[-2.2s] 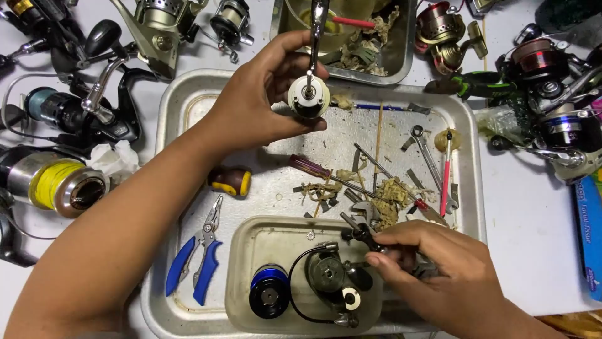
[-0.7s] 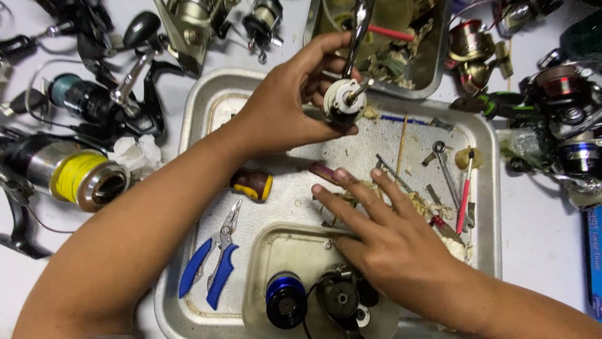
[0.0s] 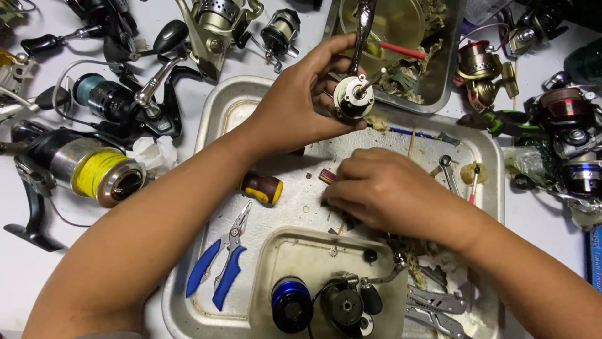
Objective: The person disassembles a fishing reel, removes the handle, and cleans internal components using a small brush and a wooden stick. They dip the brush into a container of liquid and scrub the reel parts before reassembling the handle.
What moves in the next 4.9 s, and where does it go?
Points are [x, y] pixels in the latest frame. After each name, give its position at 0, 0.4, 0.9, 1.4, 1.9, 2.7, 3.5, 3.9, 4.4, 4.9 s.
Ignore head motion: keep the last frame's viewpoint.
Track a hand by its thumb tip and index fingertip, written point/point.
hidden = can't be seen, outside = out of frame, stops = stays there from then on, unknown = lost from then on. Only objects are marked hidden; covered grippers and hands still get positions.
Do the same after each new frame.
partly disassembled spinning reel body: [354, 93] [353, 90] [345, 98] [346, 100] [346, 104] [345, 104] [345, 109] [354, 115] [355, 120] [358, 122]
small red-handled brush: [472, 196] [472, 196] [472, 196] [472, 196] [505, 220] [525, 184] [581, 163] [557, 141] [475, 143] [470, 135]
left hand: [362, 131]/[356, 40] [362, 129]/[355, 37] [353, 130]/[356, 47] [352, 133]/[349, 49] [352, 135]/[353, 51] [348, 136]/[350, 51] [352, 137]/[353, 56] [349, 145]/[367, 64] stops
right hand: [330, 207]/[325, 197] [311, 211]/[320, 205] [552, 144]/[571, 131] [489, 215]/[486, 200] [489, 213]/[503, 204] [501, 182]/[500, 175] [546, 164]/[551, 160] [498, 145]/[502, 139] [434, 142]/[435, 131] [431, 133]/[432, 128]

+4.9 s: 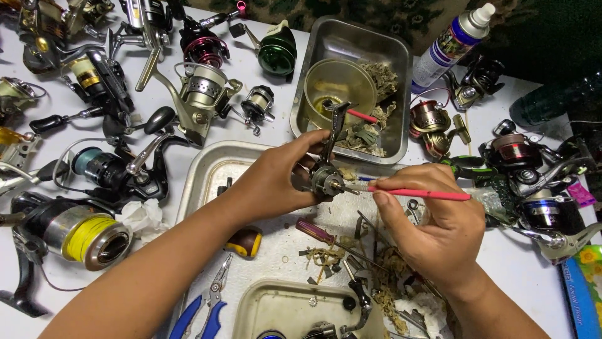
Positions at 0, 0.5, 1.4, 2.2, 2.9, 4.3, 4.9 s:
partly disassembled spinning reel body: [325, 178] [325, 176] [324, 172] [331, 191] [331, 209] [328, 184] [330, 187]
small red-handled brush: [408, 192] [403, 206] [392, 219] [413, 183] [402, 194] [412, 221] [418, 197]
left hand: [315, 202]/[330, 133] [315, 201]/[330, 131] [316, 198]/[326, 126] [323, 216]/[342, 148] [321, 231]/[351, 168] [329, 212]/[327, 142] [319, 212]/[332, 142]
right hand: [378, 191]/[379, 186] [372, 200]/[378, 196] [363, 206]/[369, 203] [385, 191]/[393, 178] [385, 206]/[388, 196] [380, 208]/[393, 211] [388, 202]/[398, 196]

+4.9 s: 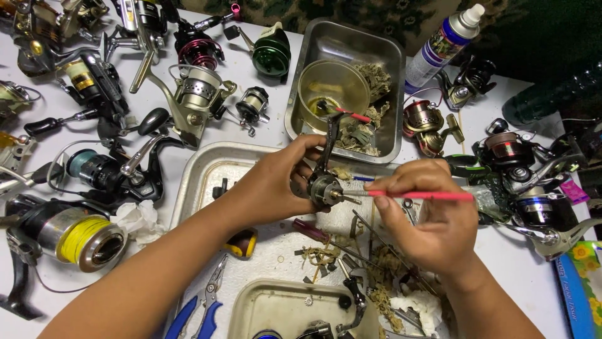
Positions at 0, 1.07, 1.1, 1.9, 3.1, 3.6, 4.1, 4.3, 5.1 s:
partly disassembled spinning reel body: [324, 186] [310, 176] [310, 176] [312, 175] [315, 174] [305, 152] [301, 146] [302, 148] [308, 163]
small red-handled brush: [408, 195] [523, 263] [516, 262] [494, 246] [420, 240] stops
left hand: [314, 212]/[325, 142] [317, 203]/[311, 134] [317, 202]/[311, 135] [319, 202]/[311, 132] [324, 197]/[317, 131] [320, 182]/[296, 112] [316, 176]/[289, 105] [317, 177]/[292, 105] [311, 183]/[309, 118]
right hand: [380, 201]/[390, 194] [468, 254]/[471, 246] [463, 255]/[467, 247] [451, 240]/[447, 233] [453, 251]/[446, 241] [307, 260]/[304, 248] [277, 257]/[293, 257] [283, 253]/[290, 256] [363, 191]/[367, 195]

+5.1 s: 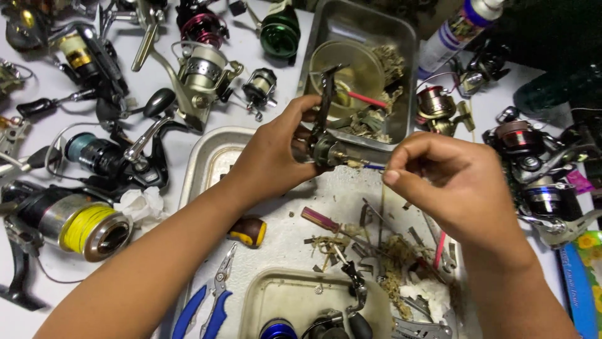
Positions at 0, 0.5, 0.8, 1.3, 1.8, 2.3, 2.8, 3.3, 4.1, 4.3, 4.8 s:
partly disassembled spinning reel body: [323, 148] [327, 151] [329, 154] [331, 158] [333, 164] [333, 166] [333, 168] [333, 168] [333, 167] [333, 165] [333, 162]
left hand: [325, 169]/[324, 101] [312, 172]/[325, 105] [328, 181]/[327, 109] [330, 188]/[331, 113] [334, 190]/[338, 121] [328, 193]/[340, 122] [328, 190]/[342, 125] [326, 191]/[342, 124] [327, 190]/[342, 124] [328, 190]/[341, 121] [331, 188]/[337, 118]
right hand: [384, 177]/[388, 181] [376, 172]/[373, 169] [381, 166]/[381, 148] [354, 179]/[359, 157] [352, 181]/[356, 164] [352, 176]/[359, 167] [350, 179]/[354, 169] [350, 185]/[358, 170] [354, 185]/[358, 170] [355, 180]/[360, 171] [369, 185]/[371, 162]

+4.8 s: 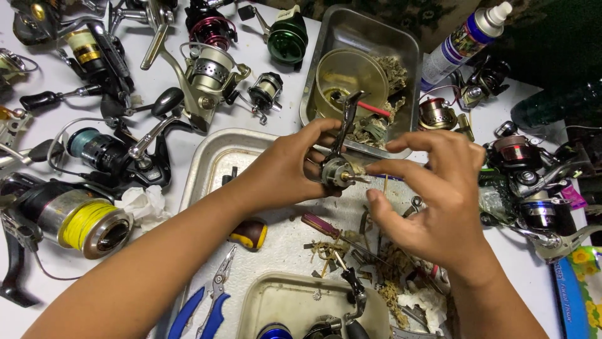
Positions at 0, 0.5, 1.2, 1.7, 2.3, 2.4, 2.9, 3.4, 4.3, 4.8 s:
partly disassembled spinning reel body: [336, 169] [334, 169] [333, 172] [336, 172] [333, 164] [333, 162] [329, 146] [326, 142] [326, 142] [321, 136]
left hand: [334, 195]/[342, 126] [338, 194]/[342, 127] [338, 192]/[339, 127] [338, 190]/[343, 129] [336, 189]/[339, 123] [332, 186]/[338, 122] [336, 173]/[326, 110] [334, 175]/[322, 100] [337, 173]/[315, 88] [332, 164]/[305, 97]
right hand: [372, 194]/[375, 172] [452, 213]/[452, 208] [401, 263]/[400, 254] [413, 278]/[404, 265] [380, 260]/[381, 251] [388, 252]/[373, 236] [390, 249]/[372, 220] [411, 250]/[401, 223] [458, 236]/[469, 204] [350, 292]/[354, 274]

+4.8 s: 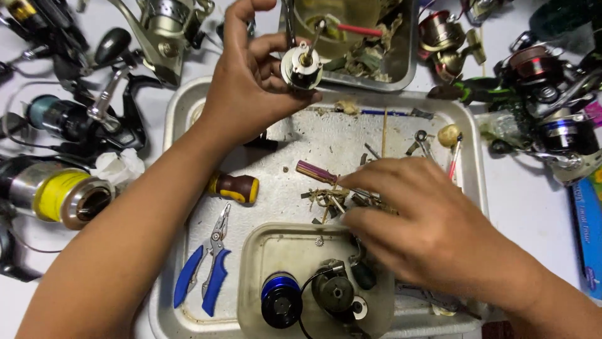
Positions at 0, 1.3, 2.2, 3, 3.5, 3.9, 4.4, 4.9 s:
partly disassembled spinning reel body: [300, 66] [308, 67] [323, 92] [329, 94] [336, 99] [332, 106] [331, 109] [332, 98]
left hand: [318, 99]/[273, 17] [323, 107]/[313, 50] [328, 129]/[326, 85] [340, 132]/[330, 80] [343, 140]/[338, 89] [337, 135]/[345, 82] [336, 134]/[345, 84] [338, 129]/[341, 75]
right hand: [349, 233]/[351, 214] [362, 210]/[357, 212] [380, 119]/[388, 90] [377, 113]/[371, 99] [375, 114]/[371, 110] [367, 115]/[377, 108] [360, 116]/[376, 110] [398, 115]/[437, 96]

